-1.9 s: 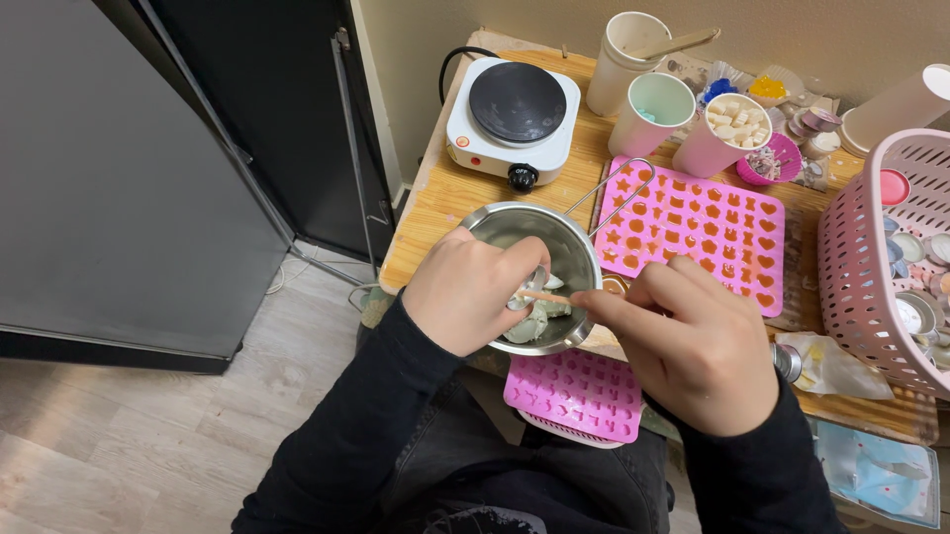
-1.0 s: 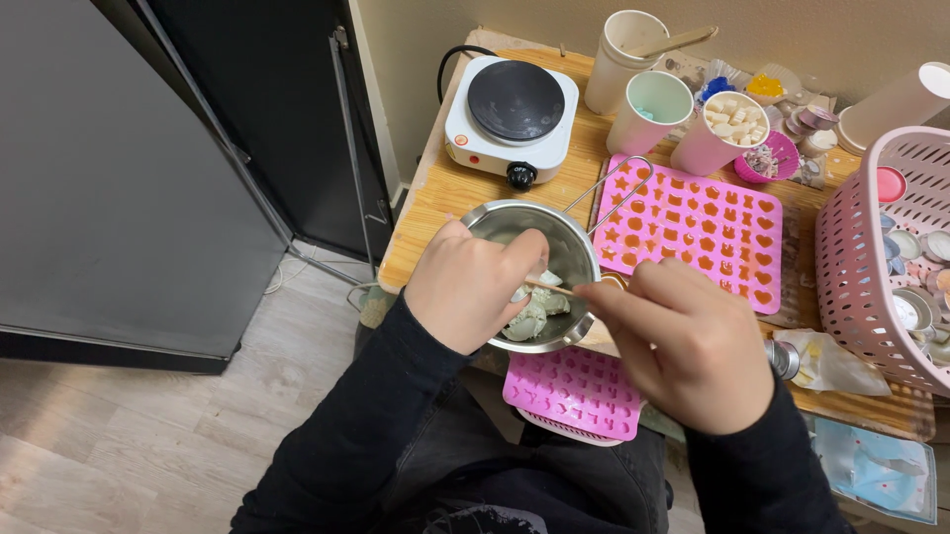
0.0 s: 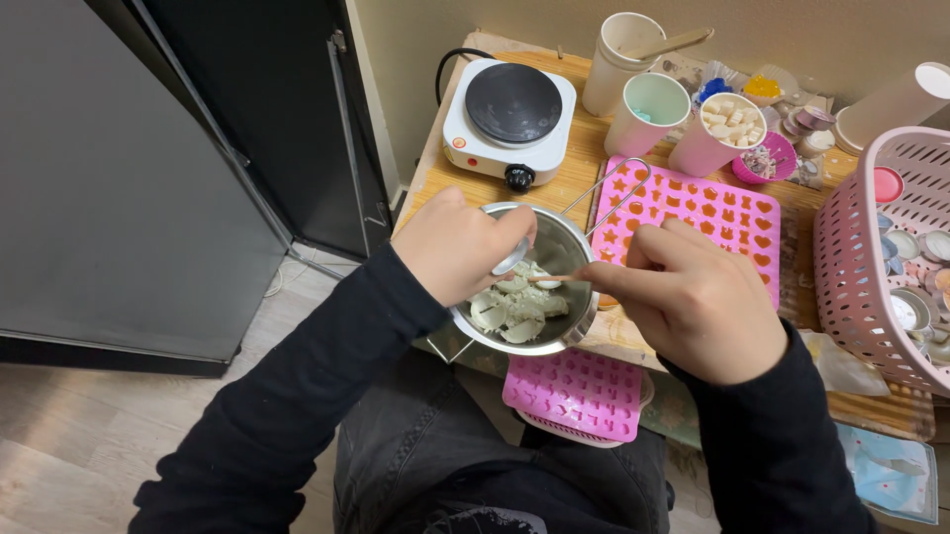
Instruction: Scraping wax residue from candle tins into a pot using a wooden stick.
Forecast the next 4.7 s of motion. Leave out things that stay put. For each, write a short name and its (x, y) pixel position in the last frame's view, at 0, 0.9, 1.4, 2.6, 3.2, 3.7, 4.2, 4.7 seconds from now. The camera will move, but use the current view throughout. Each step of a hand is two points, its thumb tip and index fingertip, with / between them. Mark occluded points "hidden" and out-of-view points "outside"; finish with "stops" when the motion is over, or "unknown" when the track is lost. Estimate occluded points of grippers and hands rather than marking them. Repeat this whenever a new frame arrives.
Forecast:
wooden stick: (558, 277) (517, 299) (529, 300) (830, 364) (842, 382) outside outside outside
metal candle tin with wax residue: (511, 257) (465, 264) (481, 284) (720, 361) (722, 341) stops
left hand: (513, 271)/(523, 239) (503, 291)/(479, 242) (522, 323)/(500, 263) (746, 396)/(726, 332) (741, 374)/(716, 310) (808, 381)/(771, 294) outside (873, 238)/(883, 224)
right hand: (626, 292)/(584, 268) (562, 333)/(524, 293) (589, 334)/(547, 295) (854, 403)/(826, 412) (865, 418)/(835, 428) outside/(946, 469) outside (918, 252)/outside

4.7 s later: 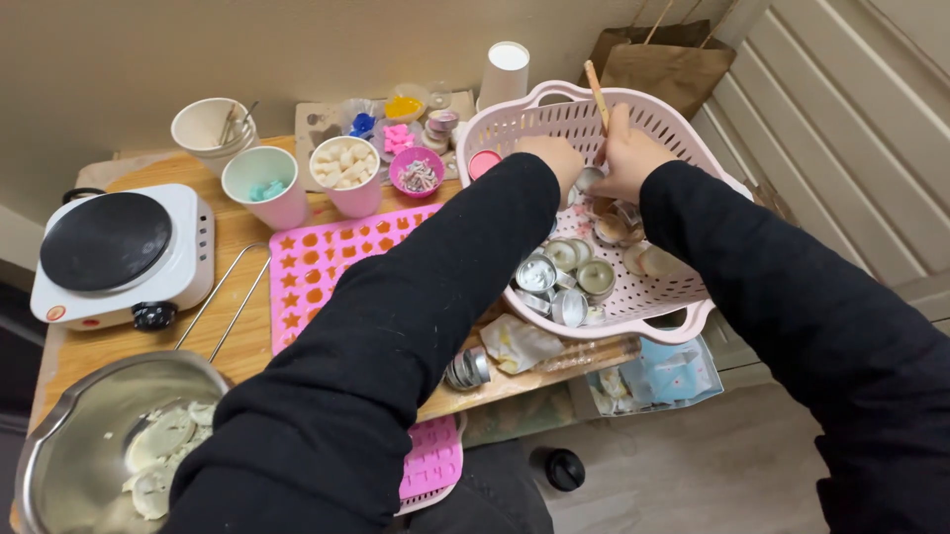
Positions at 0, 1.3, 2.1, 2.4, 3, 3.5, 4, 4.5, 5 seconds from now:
wooden stick: (598, 98) (623, 308) (439, 365) (400, 400) (278, 383) (200, 489) (177, 510) (153, 516) (125, 511)
metal candle tin with pale green wax: hidden (418, 335) (306, 523) (237, 502) (155, 516) (131, 489) (146, 487) (181, 463) (159, 457)
metal candle tin with white wax: (589, 181) (493, 354) (368, 407) stops
left hand: (554, 193)/(559, 177) (429, 376)/(400, 321) outside/(267, 514) outside/(176, 502) outside/(119, 492) (131, 531)/(76, 473) (161, 499)/(115, 482) (170, 487)/(145, 460) (159, 474)/(128, 452)
right hand: (591, 190)/(612, 134) (503, 373)/(565, 329) (390, 428)/(430, 391) (334, 470)/(364, 450) (236, 469)/(260, 441) (231, 516)/(240, 514) (230, 533)/(207, 495) outside/(183, 510) outside/(151, 508)

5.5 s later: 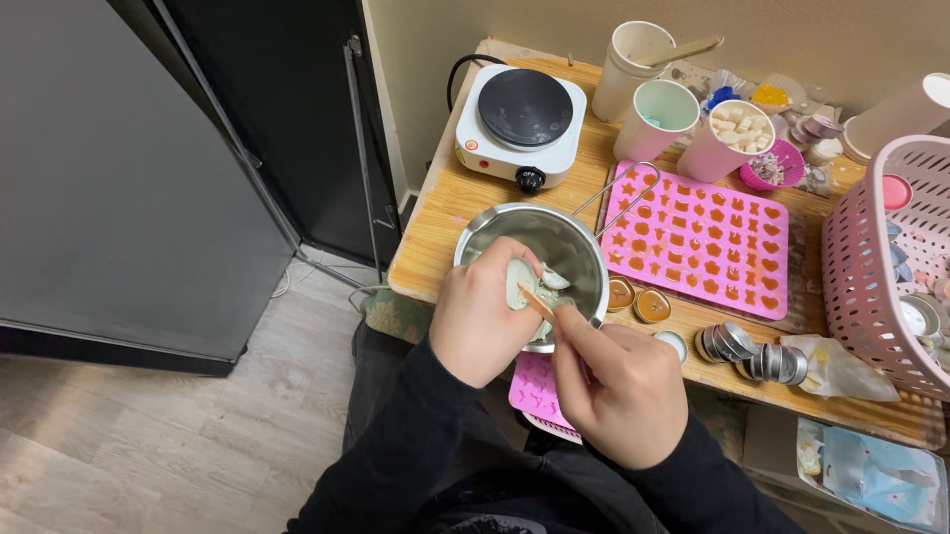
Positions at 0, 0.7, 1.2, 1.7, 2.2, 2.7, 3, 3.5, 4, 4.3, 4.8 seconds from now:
wooden stick: (537, 303) (531, 296) (535, 291) (547, 295) (555, 274) (568, 278) (545, 291) (545, 281) (566, 263) (560, 292) (572, 268)
metal candle tin with pale green wax: (520, 283) (514, 280) (520, 282) (520, 289) (511, 265) (519, 271) (522, 277) (517, 275) (527, 266) (531, 269) (537, 274)
left hand: (538, 301)/(531, 264) (535, 292)/(527, 265) (542, 291)/(529, 268) (539, 309)/(536, 278) (530, 285)/(520, 244) (523, 292)/(518, 256) (520, 288)/(524, 257) (505, 280)/(501, 262) (562, 295)/(547, 250) (565, 301)/(552, 255) (575, 301)/(552, 252)
right hand: (559, 342)/(558, 309) (549, 324)/(548, 298) (546, 310)/(549, 301) (571, 303)/(562, 313) (593, 284)/(579, 304) (594, 298)/(595, 293) (566, 314)/(567, 304) (559, 302)/(568, 309) (595, 291)/(591, 262) (589, 318)/(587, 289) (609, 300)/(602, 272)

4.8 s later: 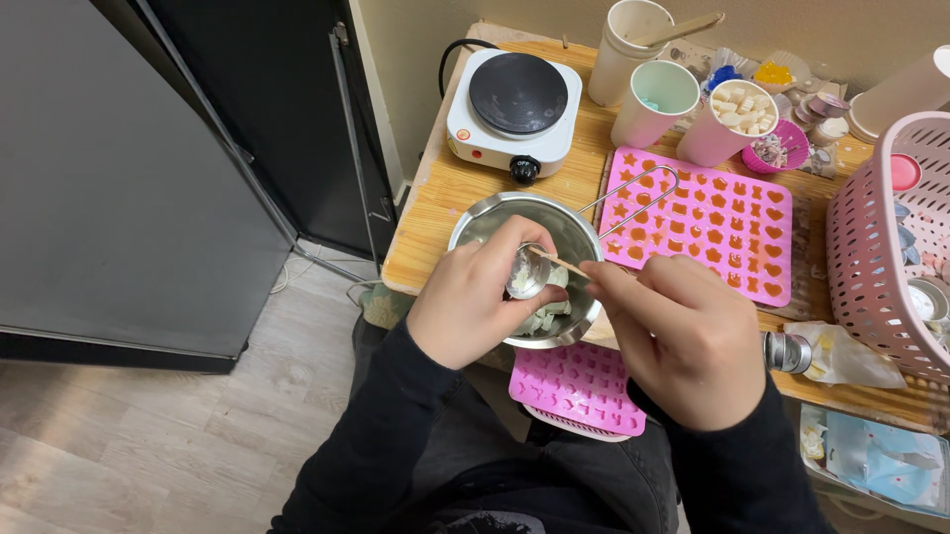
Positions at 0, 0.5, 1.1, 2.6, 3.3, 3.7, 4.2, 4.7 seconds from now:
wooden stick: (563, 264) (560, 285) (567, 294) (567, 294) (577, 287) (573, 285) (572, 278) (566, 295)
metal candle tin with pale green wax: (527, 270) (525, 267) (532, 272) (536, 271) (539, 274) (541, 274) (542, 272) (547, 265)
right hand: (602, 296)/(594, 268) (593, 310)/(583, 285) (597, 317)/(591, 292) (604, 316)/(591, 292) (614, 311)/(605, 292) (612, 309)/(604, 289) (611, 309)/(604, 291) (599, 313)/(590, 301)

